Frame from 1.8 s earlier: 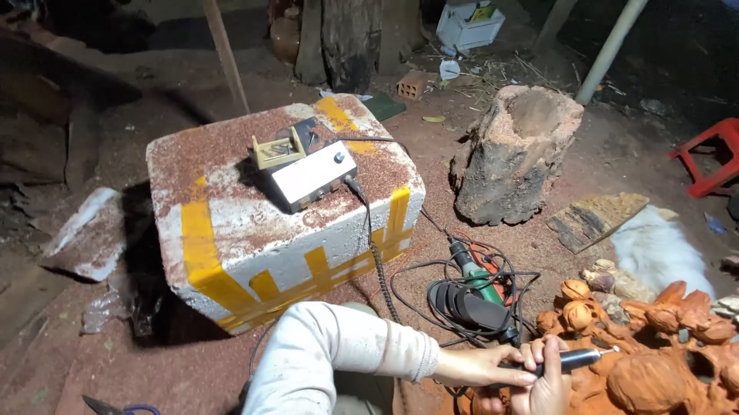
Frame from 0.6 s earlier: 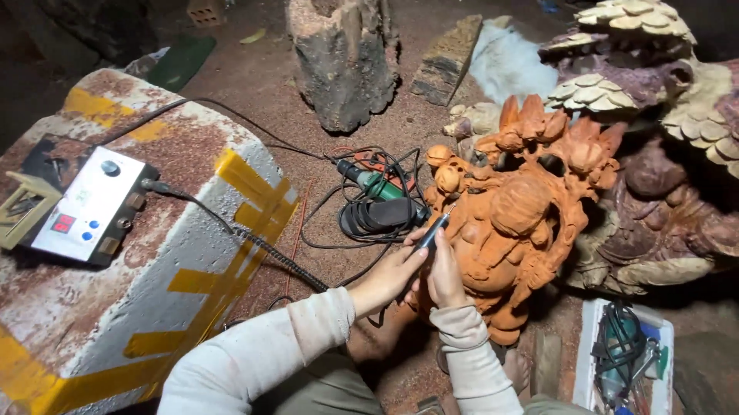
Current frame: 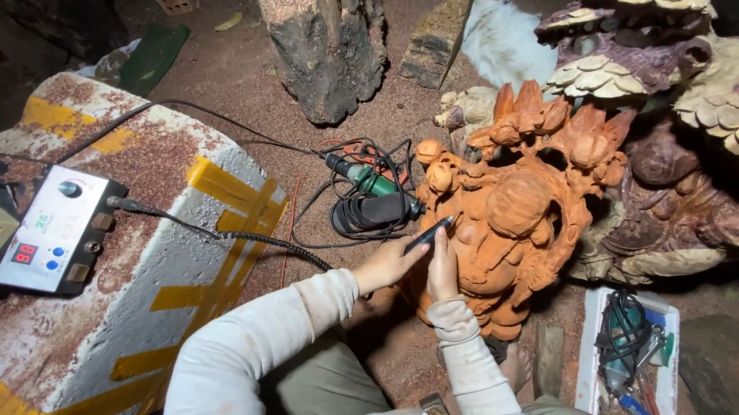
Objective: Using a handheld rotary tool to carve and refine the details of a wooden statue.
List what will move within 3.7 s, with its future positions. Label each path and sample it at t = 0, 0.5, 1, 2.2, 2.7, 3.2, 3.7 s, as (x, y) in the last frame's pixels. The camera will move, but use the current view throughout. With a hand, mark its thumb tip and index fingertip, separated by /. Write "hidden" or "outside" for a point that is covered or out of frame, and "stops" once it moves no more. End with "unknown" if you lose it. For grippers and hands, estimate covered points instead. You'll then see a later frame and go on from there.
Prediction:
black handheld rotary carving tool: (427, 236) (433, 242) (433, 245) (441, 246) (442, 244) (444, 243) (449, 233)
left hand: (426, 248)/(418, 255) (430, 255)/(420, 252) (432, 258)/(420, 259) (439, 260)/(435, 244) (441, 258)/(436, 247) (444, 259)/(433, 257) (441, 254)/(440, 247)
right hand: (444, 231)/(430, 231) (449, 239)/(432, 237) (447, 240)/(427, 242) (459, 242)/(440, 242) (459, 240)/(438, 242) (461, 238)/(438, 240) (465, 224)/(451, 219)

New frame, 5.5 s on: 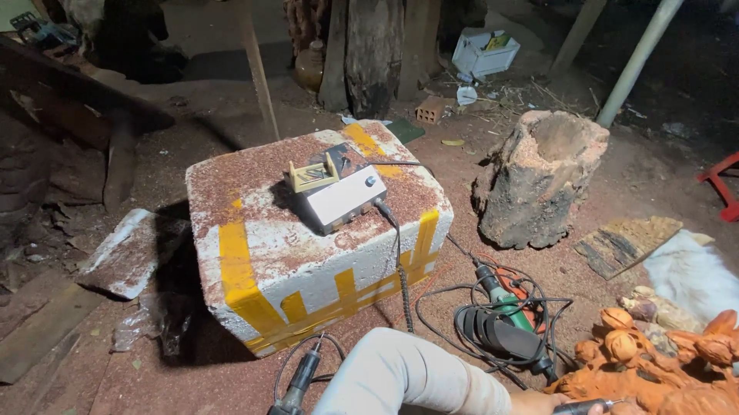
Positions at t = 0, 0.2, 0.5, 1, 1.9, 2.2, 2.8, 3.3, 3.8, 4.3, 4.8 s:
black handheld rotary carving tool: (580, 407) (579, 410) (556, 399) (560, 401) outside outside outside outside outside stops
left hand: (576, 411)/(575, 404) outside/(576, 410) outside outside outside outside outside outside outside outside outside

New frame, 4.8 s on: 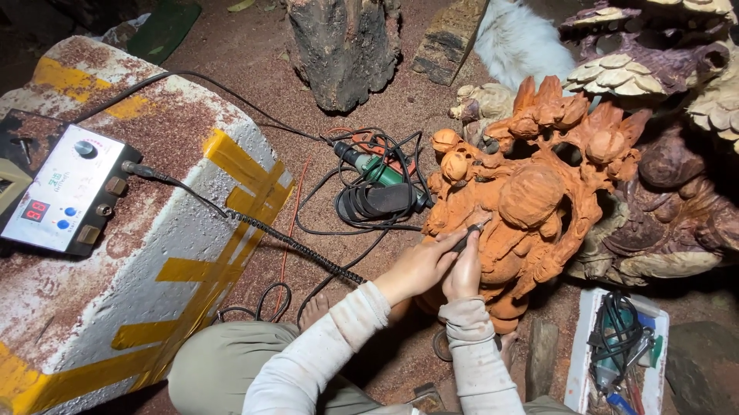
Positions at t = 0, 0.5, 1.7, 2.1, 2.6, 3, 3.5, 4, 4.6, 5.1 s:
black handheld rotary carving tool: (463, 241) (461, 241) (453, 236) (447, 235) (451, 240) (449, 247) (473, 250) (466, 237) stops
left hand: (452, 256)/(464, 235) (456, 258)/(466, 235) (437, 259)/(444, 233) (441, 256)/(451, 228) (444, 256)/(455, 230) (439, 262)/(455, 233) (466, 270)/(475, 245) (457, 256)/(468, 232) (457, 256)/(465, 232) (463, 253)/(469, 230)
right hand: (480, 233)/(455, 237) (476, 232)/(451, 237) (471, 218)/(450, 223) unknown

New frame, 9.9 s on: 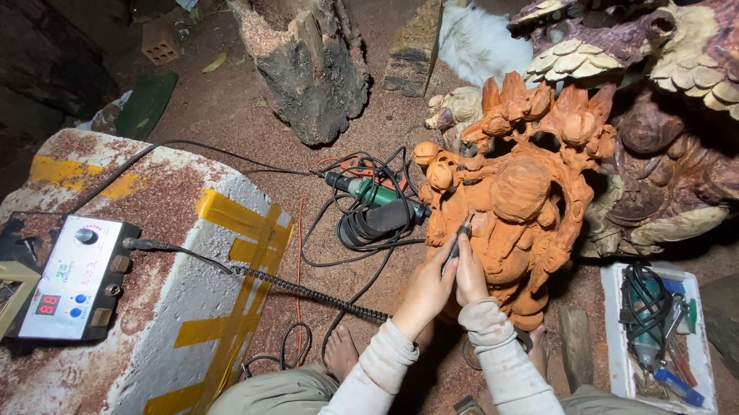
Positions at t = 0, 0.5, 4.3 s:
black handheld rotary carving tool: (458, 241) (456, 241) (495, 272)
left hand: (456, 263)/(457, 237) (454, 262)/(453, 233) (494, 292)/(468, 253)
right hand: (461, 233)/(450, 241) (454, 236)/(446, 245) (493, 241)/(494, 243)

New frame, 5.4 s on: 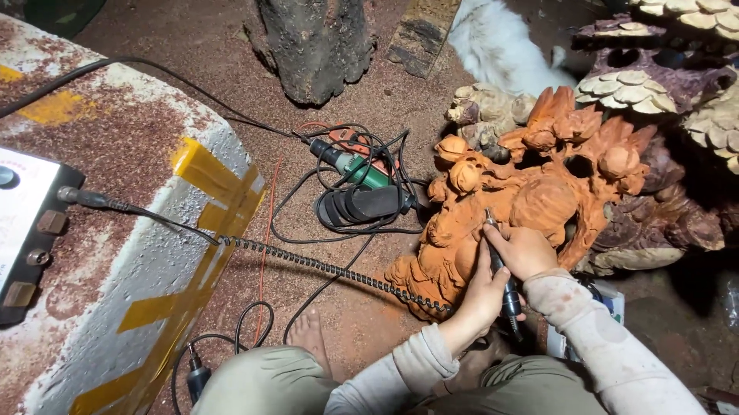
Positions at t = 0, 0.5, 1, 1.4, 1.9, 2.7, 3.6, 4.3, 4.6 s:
black handheld rotary carving tool: (502, 274) (503, 279) (505, 280) (508, 285) (507, 281) (510, 286) (508, 292) (472, 287) (465, 276)
left hand: (506, 268)/(483, 238) (505, 267)/(480, 242) (509, 276)/(486, 242) (511, 278)/(488, 246) (511, 278)/(487, 248) (514, 280)/(491, 250) (512, 291)/(489, 259) (477, 292)/(465, 266) (471, 280)/(462, 255)
right hand: (484, 229)/(498, 258) (485, 230)/(497, 257) (487, 237)/(499, 255) (484, 239)/(507, 263) (486, 240)/(504, 260) (489, 241)/(509, 263) (490, 251)/(505, 278) (473, 259)/(475, 280) (472, 251)/(469, 270)

